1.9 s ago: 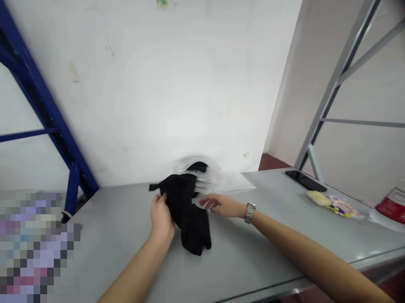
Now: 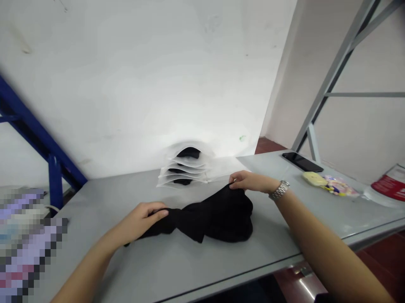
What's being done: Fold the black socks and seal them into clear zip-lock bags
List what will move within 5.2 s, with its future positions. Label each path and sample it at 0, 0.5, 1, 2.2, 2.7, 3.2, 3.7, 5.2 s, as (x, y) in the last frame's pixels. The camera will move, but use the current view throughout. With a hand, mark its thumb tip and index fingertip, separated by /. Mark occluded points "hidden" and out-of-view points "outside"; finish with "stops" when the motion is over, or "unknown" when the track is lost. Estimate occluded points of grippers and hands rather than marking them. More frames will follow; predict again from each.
black fabric garment: (204, 217) (201, 219) (214, 239) (201, 233) (191, 233) (185, 251) stops
black fabric garment: hidden hidden hidden hidden hidden (168, 171) (174, 179) (213, 198)
clear zip-lock bag: hidden hidden hidden hidden hidden (174, 170) (164, 178) hidden
left hand: (170, 211)/(171, 220) (155, 212)/(151, 216) (151, 232)/(149, 231) unknown
right hand: (231, 187)/(232, 189) (230, 198)/(224, 190) (236, 198)/(234, 199) (243, 259)/(229, 225) (216, 212)/(209, 208) (178, 179)/(174, 179) (200, 164)/(196, 162) (227, 159)/(221, 175)

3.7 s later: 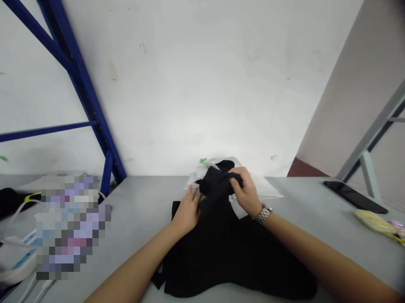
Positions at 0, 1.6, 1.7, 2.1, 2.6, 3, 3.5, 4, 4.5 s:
black fabric garment: (216, 189) (259, 216) (260, 219) (234, 224) (238, 220) (235, 235) (227, 246) (231, 246) (231, 246)
black fabric garment: (225, 165) (225, 165) (225, 165) (225, 165) (225, 165) (225, 165) (225, 165) (240, 177) hidden
clear zip-lock bag: (196, 185) hidden hidden hidden hidden hidden (268, 185) stops
clear zip-lock bag: (221, 163) (221, 163) (221, 163) (221, 163) (221, 163) (221, 163) (221, 163) (221, 163) (213, 191)
left hand: (200, 207)/(205, 192) (224, 221)/(220, 197) (218, 208)/(218, 201) (193, 191)/(194, 193) (187, 188)/(189, 188) (188, 193)/(188, 195) (191, 195)/(191, 188) (206, 271)/(214, 218) (194, 185)/(201, 184)
right hand: (234, 178)/(230, 175) (266, 178)/(258, 194) (273, 175)/(268, 193) (272, 180)/(272, 186) (282, 204)/(276, 193) (290, 214)/(283, 203) (290, 245)/(284, 235) (240, 181)/(236, 175) (221, 188)/(213, 185)

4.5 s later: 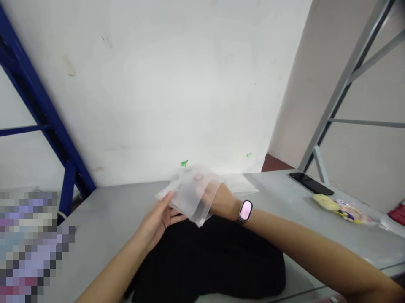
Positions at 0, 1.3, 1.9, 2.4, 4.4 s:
black fabric garment: hidden (195, 223) (201, 244) (210, 240) (212, 247)
clear zip-lock bag: (192, 195) hidden (239, 183) stops
left hand: (173, 192)/(182, 189) (192, 219)/(188, 216) (192, 215)/(191, 204) (167, 195)/(165, 207) (142, 283)/(141, 266)

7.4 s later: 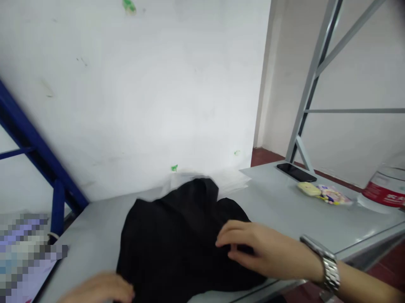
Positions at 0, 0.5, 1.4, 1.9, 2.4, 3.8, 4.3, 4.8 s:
black fabric garment: (184, 227) (191, 234) (199, 240) (199, 250) stops
black fabric garment: hidden hidden hidden (195, 187) (180, 190) (185, 229) (187, 232) (207, 242)
clear zip-lock bag: (187, 178) (187, 178) (187, 178) (187, 178) (168, 187) (222, 179) stops
right hand: (233, 244)/(216, 241) (213, 193)/(214, 192) (241, 196)/(235, 190) (204, 198)/(194, 193) (185, 189)/(183, 188) (234, 176)/(239, 168) (212, 238)/(203, 210) (257, 213)/(252, 210)

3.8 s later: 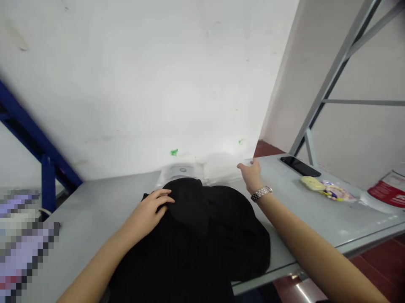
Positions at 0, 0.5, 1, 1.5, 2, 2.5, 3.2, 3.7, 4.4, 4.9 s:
black fabric garment: (184, 215) (186, 221) (206, 230) (206, 236) (169, 146) (203, 238) (154, 171) (196, 232) (198, 237) (190, 238)
left hand: (167, 207)/(176, 202) (218, 263)/(242, 255) (178, 212)/(175, 206) (164, 227)/(170, 224) unknown
right hand: (237, 164)/(243, 157) (216, 229)/(206, 198) (262, 204)/(255, 200) (261, 212)/(251, 202) (272, 154)/(283, 147) (276, 239)/(254, 233) (221, 130)/(218, 133) (262, 219)/(237, 211) (258, 223)/(252, 219) (238, 194)/(243, 200)

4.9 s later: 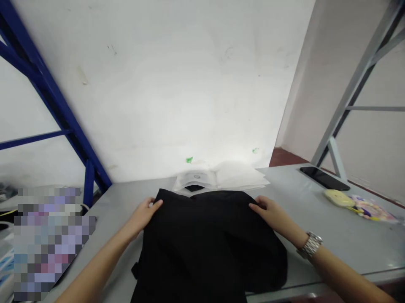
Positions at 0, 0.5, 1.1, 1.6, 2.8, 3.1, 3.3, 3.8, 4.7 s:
black fabric garment: (194, 188) (194, 188) (194, 188) (187, 185) (206, 205) (196, 214) (196, 202) (201, 219) (207, 228)
clear zip-lock bag: (196, 180) (196, 180) (196, 180) (183, 183) (233, 177) (233, 177) (233, 177) (233, 177) hidden
left hand: (164, 201)/(161, 203) (188, 291)/(185, 229) (206, 246)/(196, 205) (192, 209)/(187, 194) (203, 224)/(190, 187) (175, 194)/(173, 191) (163, 187)/(163, 186) (170, 203)/(172, 185) (126, 169)/(130, 168)
right hand: (252, 205)/(257, 212) (227, 239)/(225, 213) (200, 200)/(196, 200) (192, 180)/(191, 180) (218, 191)/(218, 189) (225, 190)/(220, 186) (246, 176)/(245, 174) (240, 187)/(232, 182) (278, 157)/(273, 166)

